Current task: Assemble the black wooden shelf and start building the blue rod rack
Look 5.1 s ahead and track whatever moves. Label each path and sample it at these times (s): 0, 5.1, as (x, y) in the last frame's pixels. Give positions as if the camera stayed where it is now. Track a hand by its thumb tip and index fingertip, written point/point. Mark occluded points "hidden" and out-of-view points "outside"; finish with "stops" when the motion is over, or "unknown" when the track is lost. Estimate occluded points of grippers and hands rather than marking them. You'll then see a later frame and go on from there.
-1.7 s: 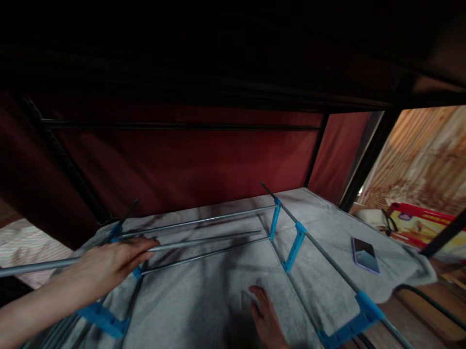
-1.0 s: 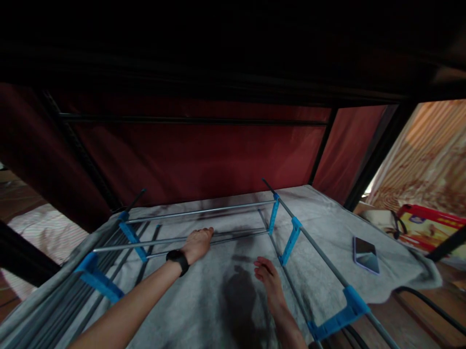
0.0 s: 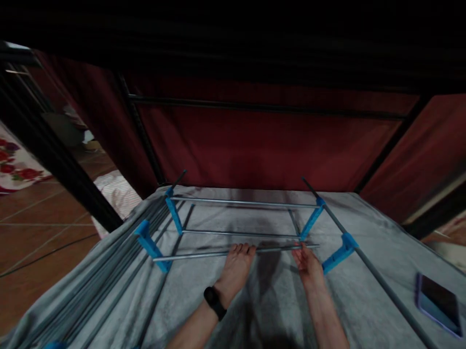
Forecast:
gray metal rod: (237, 252) (229, 225)
rod rack frame with blue connectors: (244, 203) (236, 198)
left hand: (242, 258)/(254, 250) (249, 228)/(255, 224)
right hand: (301, 246)/(301, 247) (304, 237)/(307, 228)

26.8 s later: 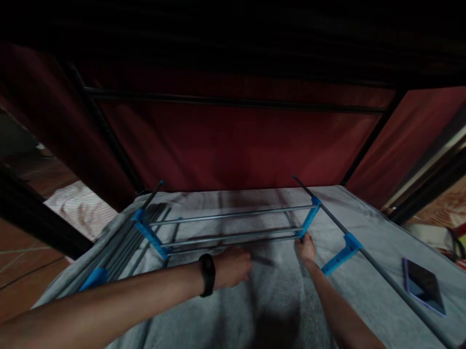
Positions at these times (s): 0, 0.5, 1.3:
right hand: (299, 240)/(300, 235) (270, 241)/(268, 228) (239, 218)/(231, 215)

